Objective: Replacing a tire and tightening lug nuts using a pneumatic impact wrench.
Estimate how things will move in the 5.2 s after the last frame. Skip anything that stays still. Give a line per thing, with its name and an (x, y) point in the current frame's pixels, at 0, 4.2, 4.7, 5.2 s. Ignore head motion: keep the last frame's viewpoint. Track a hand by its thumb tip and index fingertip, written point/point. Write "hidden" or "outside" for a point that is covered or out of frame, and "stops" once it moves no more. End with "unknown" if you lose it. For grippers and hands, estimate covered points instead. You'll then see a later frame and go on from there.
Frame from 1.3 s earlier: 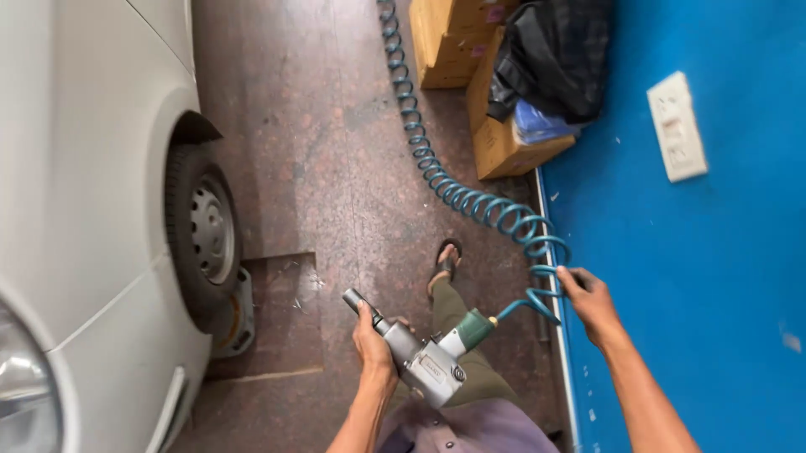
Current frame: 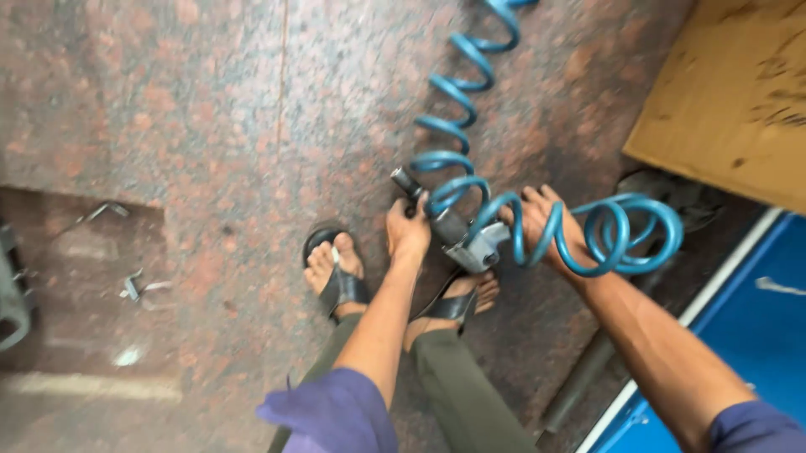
right hand: (511, 234)/(510, 218) outside unknown

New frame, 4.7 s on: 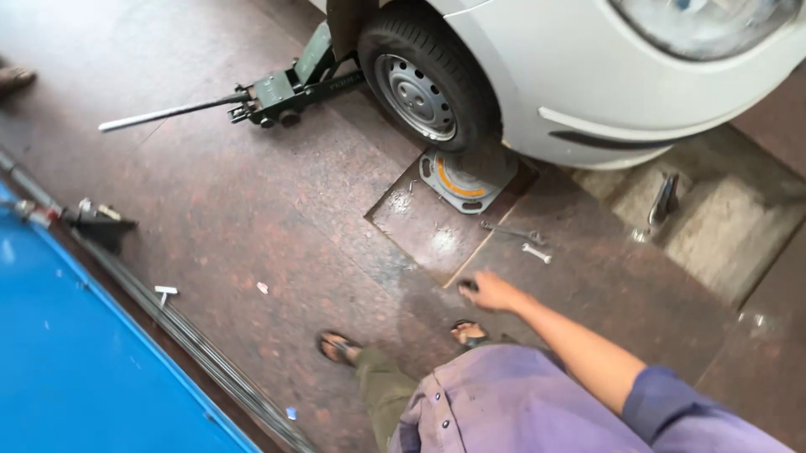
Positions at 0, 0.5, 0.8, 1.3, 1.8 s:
right hand: (462, 291)/(465, 286) (352, 314)/(353, 323) (295, 268)/(301, 275) (290, 137)/(289, 146) (309, 136)/(303, 137)

